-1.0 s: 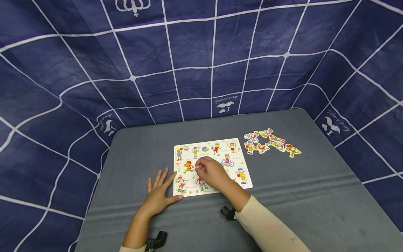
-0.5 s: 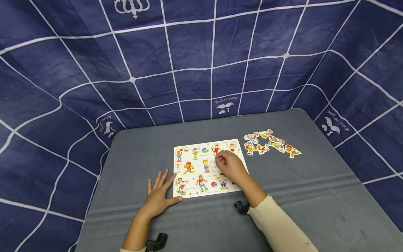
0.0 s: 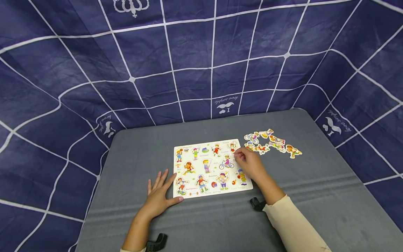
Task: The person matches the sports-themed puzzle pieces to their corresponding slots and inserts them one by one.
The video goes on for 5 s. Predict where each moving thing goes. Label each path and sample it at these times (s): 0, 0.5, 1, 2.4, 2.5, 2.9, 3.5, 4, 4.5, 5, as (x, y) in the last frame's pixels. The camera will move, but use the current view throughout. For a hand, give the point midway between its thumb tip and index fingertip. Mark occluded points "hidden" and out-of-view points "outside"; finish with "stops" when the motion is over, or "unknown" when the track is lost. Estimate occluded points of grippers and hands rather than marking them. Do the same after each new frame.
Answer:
soccer player puzzle piece in red shirt: (262, 149) (262, 149) (262, 149) (260, 149) (260, 149) (258, 149) (248, 149) (237, 151) (228, 152) (221, 152)
right hand: (234, 157) (249, 151) (258, 147) (261, 149) (261, 148) (260, 148) (249, 148) (238, 149) (227, 149) (220, 150)

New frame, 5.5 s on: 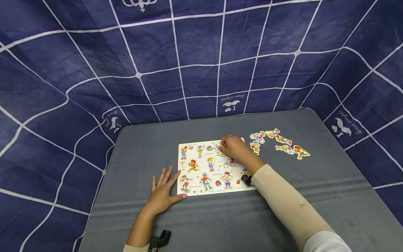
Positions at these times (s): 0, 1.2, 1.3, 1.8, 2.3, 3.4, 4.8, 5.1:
right hand: (219, 148) (220, 149) (219, 148) (226, 146) (236, 145) (256, 148) (256, 150) (255, 154)

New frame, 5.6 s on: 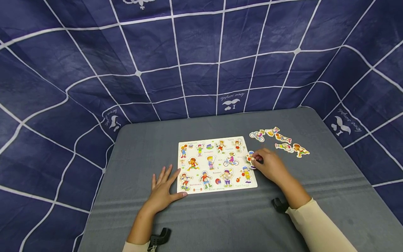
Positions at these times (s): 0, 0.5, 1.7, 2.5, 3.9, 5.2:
table tennis player puzzle piece with blue cap: (251, 160) (248, 170) (246, 174) stops
right hand: (252, 162) (249, 172) (246, 176) (246, 176) (266, 160) (286, 147)

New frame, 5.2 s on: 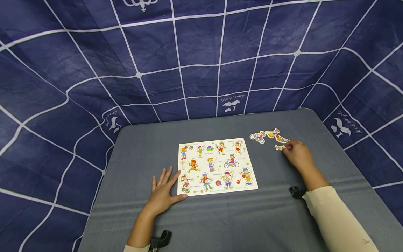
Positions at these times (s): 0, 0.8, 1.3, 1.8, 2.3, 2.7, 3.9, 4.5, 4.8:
racket player puzzle piece in green shirt: (283, 148) (282, 148) (280, 147) (275, 146) (268, 145) (263, 145) (239, 150) (227, 152) (222, 153)
right hand: (286, 149) (286, 149) (283, 148) (275, 145) (269, 144) (264, 144) (238, 151) (225, 153) (220, 154)

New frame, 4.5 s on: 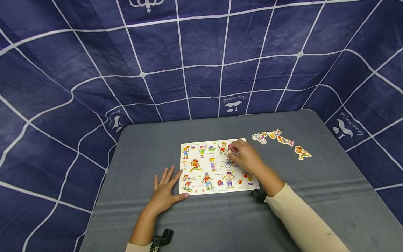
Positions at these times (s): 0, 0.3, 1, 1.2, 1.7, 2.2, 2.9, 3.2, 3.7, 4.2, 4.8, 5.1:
racket player puzzle piece in green shirt: (229, 152) (224, 152) (213, 153) (210, 153) (204, 152) stops
right hand: (227, 153) (222, 154) (211, 153) (208, 154) (203, 152) (199, 153) (200, 153) (200, 153) (202, 147) (212, 146) (228, 148) (237, 147)

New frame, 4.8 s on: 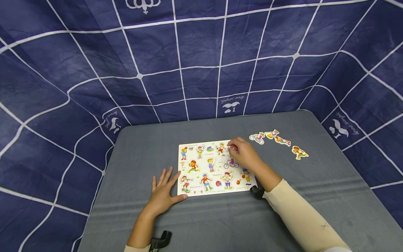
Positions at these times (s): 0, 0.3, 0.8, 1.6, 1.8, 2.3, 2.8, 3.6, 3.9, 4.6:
runner puzzle piece in orange and green: (299, 152) (299, 152) (299, 152) (299, 152) (299, 152) (299, 152) (299, 152) (299, 152) (296, 150) (282, 152)
right hand: (226, 149) (235, 147) (248, 146) (276, 146) (282, 148) (295, 151) (301, 154) (302, 153) (298, 151) (283, 153)

